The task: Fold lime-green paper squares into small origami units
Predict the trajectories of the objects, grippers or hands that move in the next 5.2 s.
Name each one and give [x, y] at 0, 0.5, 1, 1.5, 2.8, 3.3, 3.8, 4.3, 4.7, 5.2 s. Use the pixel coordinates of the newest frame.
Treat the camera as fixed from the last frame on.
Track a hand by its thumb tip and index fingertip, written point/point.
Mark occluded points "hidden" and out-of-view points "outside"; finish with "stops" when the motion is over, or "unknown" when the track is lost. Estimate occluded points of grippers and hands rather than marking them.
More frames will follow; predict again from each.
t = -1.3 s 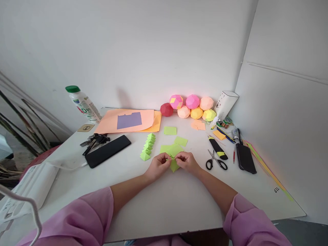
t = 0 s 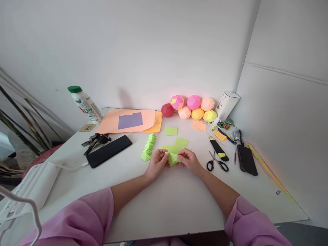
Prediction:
left hand: [169, 153]/[167, 153] [171, 157]/[171, 156] [172, 161]/[174, 152] [173, 161]/[177, 159] [173, 162]/[174, 164] [174, 162]/[175, 163] [174, 159]/[174, 160] stops
right hand: [178, 155]/[178, 156] [175, 161]/[175, 152] [174, 161]/[178, 161] [177, 159]/[179, 155] [178, 157]/[178, 160] [175, 162]/[175, 161] stops

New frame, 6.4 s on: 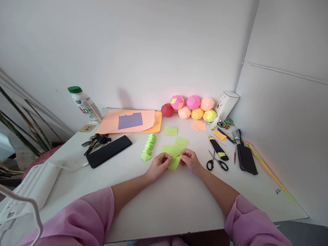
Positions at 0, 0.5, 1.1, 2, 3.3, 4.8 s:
left hand: [172, 157]/[170, 161] [170, 154]/[172, 156] [173, 158]/[173, 154] [174, 160]/[174, 154] [173, 158]/[173, 156] [173, 159]/[173, 160]
right hand: [180, 156]/[182, 158] [178, 155]/[178, 154] [178, 156]/[176, 155] [177, 157]/[176, 156] [174, 160]/[172, 159] [174, 160]/[174, 161]

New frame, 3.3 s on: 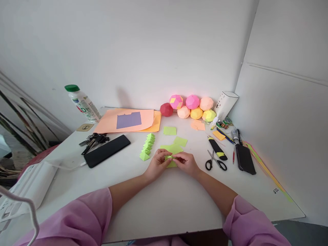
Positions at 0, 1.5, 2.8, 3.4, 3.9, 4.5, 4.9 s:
lime-green origami paper square: [171, 162] [171, 164] [173, 165] [171, 155] [171, 159] stops
left hand: [172, 158]/[172, 155] [172, 159]/[172, 160] [172, 159]/[168, 164] [169, 154]/[166, 158] [172, 158]/[169, 154] [172, 159]/[171, 156] [172, 159]/[172, 156]

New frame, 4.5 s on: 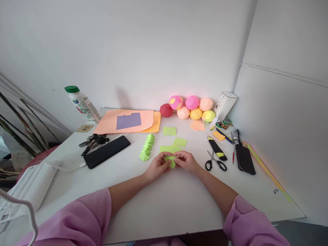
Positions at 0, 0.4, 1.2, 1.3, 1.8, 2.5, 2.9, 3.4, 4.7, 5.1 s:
left hand: [172, 159]/[171, 156] [172, 160]/[172, 156] [172, 158]/[171, 155] [173, 158]/[171, 155] [173, 159]/[172, 160] [172, 159]/[173, 161] [173, 160]/[172, 162] [173, 160]/[168, 164] [168, 154]/[168, 161] [169, 155]/[169, 163]
right hand: [174, 160]/[173, 156] [174, 160]/[172, 157] [172, 164]/[171, 158] [172, 163]/[171, 158] [174, 160]/[173, 159] [173, 160]/[173, 161] [173, 161]/[173, 162] [173, 161]/[174, 164] [176, 159]/[172, 159] [178, 158]/[175, 159]

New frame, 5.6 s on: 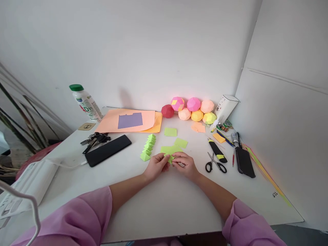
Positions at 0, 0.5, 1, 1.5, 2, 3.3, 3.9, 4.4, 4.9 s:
left hand: [170, 155]/[169, 162] [171, 156]/[167, 165] [171, 156]/[169, 163] [173, 160]/[174, 164] [173, 163]/[177, 165] [175, 162]/[173, 167] [174, 163]/[173, 164] [174, 161]/[169, 164] [172, 159]/[168, 163]

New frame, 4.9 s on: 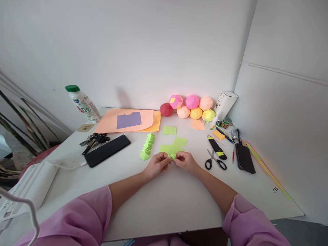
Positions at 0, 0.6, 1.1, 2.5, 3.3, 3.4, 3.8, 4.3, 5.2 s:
left hand: [171, 157]/[167, 161] [171, 155]/[170, 163] [171, 156]/[173, 154] stops

